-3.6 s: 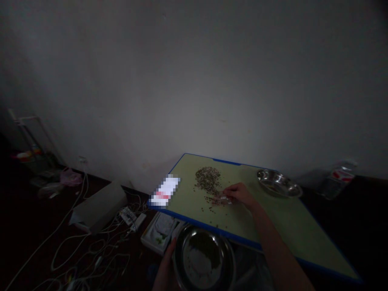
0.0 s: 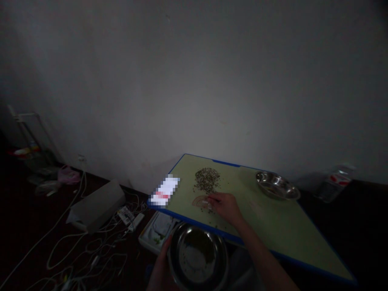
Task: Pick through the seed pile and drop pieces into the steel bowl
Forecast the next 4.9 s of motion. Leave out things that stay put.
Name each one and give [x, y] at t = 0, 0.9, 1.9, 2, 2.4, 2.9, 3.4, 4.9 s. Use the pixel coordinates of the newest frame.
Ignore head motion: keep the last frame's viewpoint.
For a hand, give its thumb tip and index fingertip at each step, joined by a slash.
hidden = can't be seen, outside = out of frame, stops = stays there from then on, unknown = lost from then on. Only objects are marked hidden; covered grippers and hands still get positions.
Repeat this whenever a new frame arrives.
deep steel bowl: [198, 256] [197, 255] [207, 261] [207, 261] [204, 255] stops
clear round plastic lid: [203, 203] [208, 205] [234, 216] [232, 215] [217, 215] [213, 215] [209, 217] [230, 204]
left hand: [173, 237]/[195, 238] [176, 234]/[191, 233] [188, 246]/[195, 248] [188, 247]/[194, 248] [188, 245]/[194, 243] [187, 244]/[194, 245] stops
right hand: [210, 199]/[206, 199] [216, 202]/[212, 203] [247, 224]/[238, 216] [246, 225]/[235, 217] [231, 226]/[221, 217] [222, 219]/[214, 214] [217, 215]/[211, 214] [239, 202]/[235, 201]

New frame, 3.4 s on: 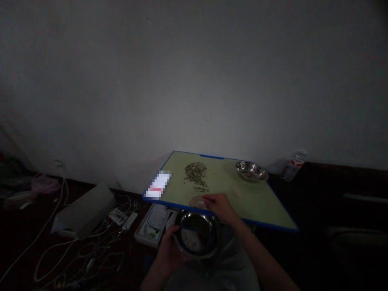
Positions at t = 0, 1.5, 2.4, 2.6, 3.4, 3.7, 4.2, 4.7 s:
clear round plastic lid: [199, 203] [216, 191] [211, 193] [210, 193] [207, 192] stops
right hand: [205, 200]/[200, 200] [223, 188]/[220, 188] [218, 194]/[214, 191] [217, 195]/[213, 192] [213, 195]/[210, 192] stops

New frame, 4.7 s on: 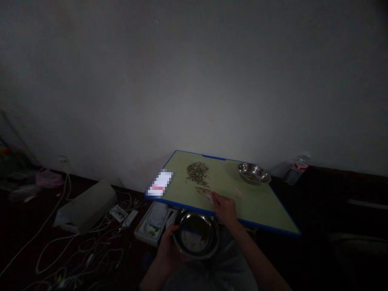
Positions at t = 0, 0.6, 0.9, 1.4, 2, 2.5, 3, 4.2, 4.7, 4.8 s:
clear round plastic lid: [208, 194] [204, 192] [204, 192] [205, 192] [204, 191] [202, 188] [198, 192] [197, 194] [186, 200] [184, 200]
right hand: [214, 197]/[211, 194] [212, 196]/[208, 193] [211, 195]/[207, 192] [211, 194]/[208, 192] [209, 193]/[206, 191] [207, 191]/[204, 188] [205, 194]/[200, 192] [204, 194]/[200, 193] [193, 210]/[187, 203] [190, 211]/[185, 204]

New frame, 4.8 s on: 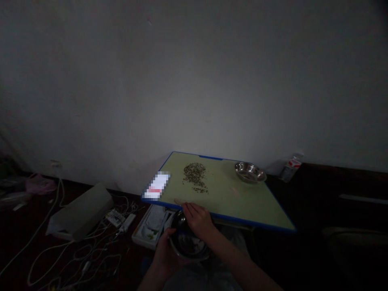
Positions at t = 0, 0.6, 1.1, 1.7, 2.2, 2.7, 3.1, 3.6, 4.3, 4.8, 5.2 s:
clear round plastic lid: [181, 202] [187, 200] [201, 200] [200, 191] [198, 195] [191, 189] [184, 186] [191, 193] [216, 197] [230, 196] [216, 193]
right hand: [187, 213]/[181, 206] [193, 212]/[188, 205] [205, 206]/[198, 199] [205, 192]/[201, 189] [204, 195]/[200, 193] [198, 189]/[194, 190] [186, 187]/[184, 187] [193, 193]/[194, 197] [223, 198]/[222, 204] [236, 196]/[233, 198] [223, 193]/[219, 193]

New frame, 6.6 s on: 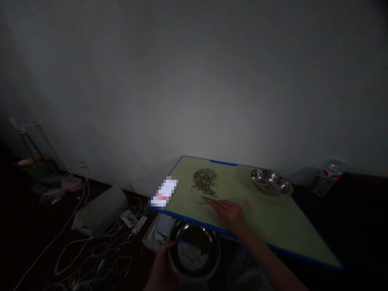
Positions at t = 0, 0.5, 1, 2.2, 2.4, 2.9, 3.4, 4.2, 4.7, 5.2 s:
clear round plastic lid: [210, 201] [216, 195] [211, 193] [210, 197] [215, 196] [216, 196] [215, 196] [208, 198] [208, 198] [219, 211]
left hand: [178, 240]/[184, 244] [178, 243]/[183, 243] [174, 239]/[184, 239] [174, 236]/[187, 235] [173, 236]/[186, 235] [171, 234]/[187, 233] [173, 234]/[185, 233] [171, 233]/[188, 232] [172, 235]/[189, 232] [174, 236]/[192, 233]
right hand: [219, 209]/[208, 203] [226, 199]/[218, 193] [216, 192]/[211, 189] [215, 193]/[211, 191] [219, 193]/[215, 192] [223, 193]/[219, 192] [220, 192]/[216, 190] [213, 194]/[210, 192] [214, 195]/[211, 192] [224, 207]/[222, 204]

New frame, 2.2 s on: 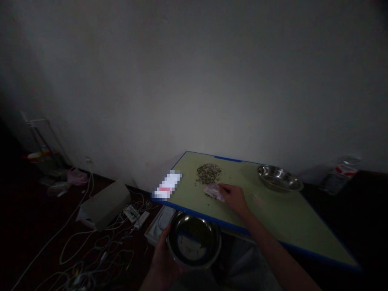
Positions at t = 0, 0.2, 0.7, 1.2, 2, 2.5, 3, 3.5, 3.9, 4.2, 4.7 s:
clear round plastic lid: [214, 192] [219, 191] [221, 191] [219, 191] [213, 192] [212, 193] [223, 206] [215, 200] [206, 209] stops
left hand: [177, 229]/[190, 229] [176, 229]/[189, 228] [174, 226]/[190, 227] [176, 227]/[189, 226] [174, 225]/[192, 226] [175, 227]/[193, 226] [177, 228]/[195, 227] [176, 227]/[195, 226] [177, 226]/[196, 225] stops
right hand: [220, 188]/[216, 186] [224, 188]/[220, 186] [228, 188]/[224, 187] [225, 187]/[220, 185] [218, 189]/[214, 186] [219, 189]/[215, 187] [229, 202]/[227, 199] [221, 196]/[218, 192] [213, 203]/[209, 201] stops

